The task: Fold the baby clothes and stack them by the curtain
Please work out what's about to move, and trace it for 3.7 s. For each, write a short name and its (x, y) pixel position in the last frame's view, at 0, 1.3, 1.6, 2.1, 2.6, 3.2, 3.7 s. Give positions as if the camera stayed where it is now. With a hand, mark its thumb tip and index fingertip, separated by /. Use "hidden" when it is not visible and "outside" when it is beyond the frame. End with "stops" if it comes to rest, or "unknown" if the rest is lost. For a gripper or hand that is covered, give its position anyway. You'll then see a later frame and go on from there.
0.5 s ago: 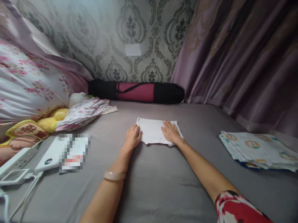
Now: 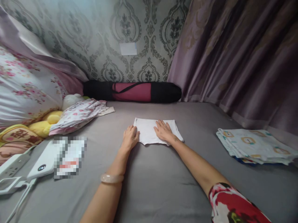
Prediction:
left hand: (137, 132)/(137, 129) (130, 130)/(133, 129) (129, 128)/(131, 126) (138, 133)/(142, 127) (145, 134)/(142, 129) (142, 134)/(141, 129) (135, 131)/(133, 129)
right hand: (154, 127)/(156, 122) (131, 125)/(133, 120) (131, 125)/(133, 120) (144, 127)/(145, 121) (151, 128)/(153, 122) (165, 128)/(167, 123) (168, 127)/(169, 122)

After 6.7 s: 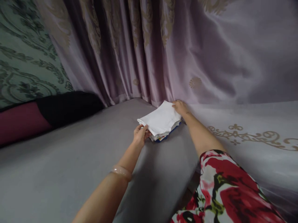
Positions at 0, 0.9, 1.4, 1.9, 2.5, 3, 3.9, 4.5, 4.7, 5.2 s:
left hand: (149, 125)/(145, 125) (95, 158)/(96, 153) outside unknown
right hand: (173, 106)/(172, 104) (165, 111)/(169, 111) (165, 111)/(168, 111) (146, 121)/(150, 117) (139, 126)/(142, 119) (138, 128)/(140, 120) (17, 212)/(25, 190) stops

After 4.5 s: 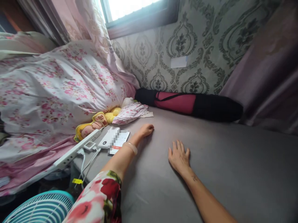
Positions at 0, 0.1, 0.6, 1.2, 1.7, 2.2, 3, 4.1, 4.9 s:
pink heart-print baby shirt: (130, 113) (130, 113) (133, 112) (140, 108) (154, 121) (163, 129) (216, 141) (185, 159) (182, 159)
left hand: (151, 129)/(153, 128) (142, 124)/(144, 123) (128, 118)/(126, 118) (142, 103)/(140, 103) (176, 130)/(174, 127) (189, 146)/(190, 138) (173, 131)/(175, 127) (174, 137)/(176, 139) (171, 141)/(171, 140)
right hand: (171, 149)/(173, 143) (171, 149)/(173, 142) (171, 148)/(173, 142) (171, 149)/(173, 142) (175, 143)/(181, 134) (188, 140)/(185, 134) (268, 135)/(264, 133) (203, 146)/(200, 150) (196, 155)/(199, 158)

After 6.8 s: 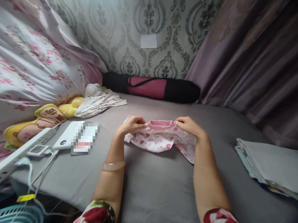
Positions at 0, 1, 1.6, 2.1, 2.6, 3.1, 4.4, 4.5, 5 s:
pink heart-print baby shirt: (159, 137) (182, 140) (225, 134) hidden (247, 116) (208, 144) (209, 129) (220, 137) hidden
left hand: (147, 126)/(145, 127) (148, 91)/(149, 92) (160, 63)/(159, 58) (157, 56)/(155, 58) (168, 67)/(162, 67) (164, 69)/(160, 72) (160, 70)/(158, 73) (157, 69)/(155, 72) unknown
right hand: (177, 124)/(174, 126) (216, 109)/(209, 107) (242, 71)/(238, 75) (247, 74)/(236, 78) (232, 85)/(227, 85) (232, 89)/(223, 89) (229, 79)/(222, 82) (239, 83)/(229, 83) unknown

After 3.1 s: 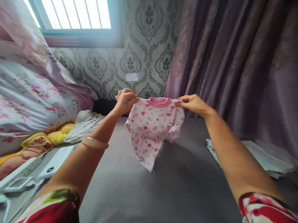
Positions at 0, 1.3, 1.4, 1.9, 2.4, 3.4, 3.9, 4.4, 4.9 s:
pink heart-print baby shirt: (151, 127) (157, 124) (157, 124) (155, 138) (152, 168) (150, 156) stops
left hand: (140, 97)/(138, 98) (138, 97)/(138, 99) (135, 98)/(135, 99) (107, 110)/(109, 97) (135, 130)/(134, 131) (138, 128)/(138, 129) (145, 129)/(144, 130) (144, 128)/(142, 129) (149, 128)/(149, 128)
right hand: (174, 105)/(174, 105) (176, 100)/(177, 101) (180, 102)/(179, 102) (203, 110)/(199, 104) (169, 132)/(171, 134) (163, 130)/(164, 130) (156, 129)/(156, 129) (156, 129)/(156, 128) (184, 137)/(185, 140)

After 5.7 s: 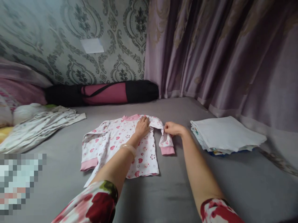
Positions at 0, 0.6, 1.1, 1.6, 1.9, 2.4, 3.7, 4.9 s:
left hand: (149, 123)/(149, 119) (152, 123)/(149, 118) (152, 123)/(149, 118) (153, 124)/(149, 118) (156, 125)/(149, 118) (156, 125)/(149, 117) (153, 126)/(150, 120) (87, 143)/(85, 149)

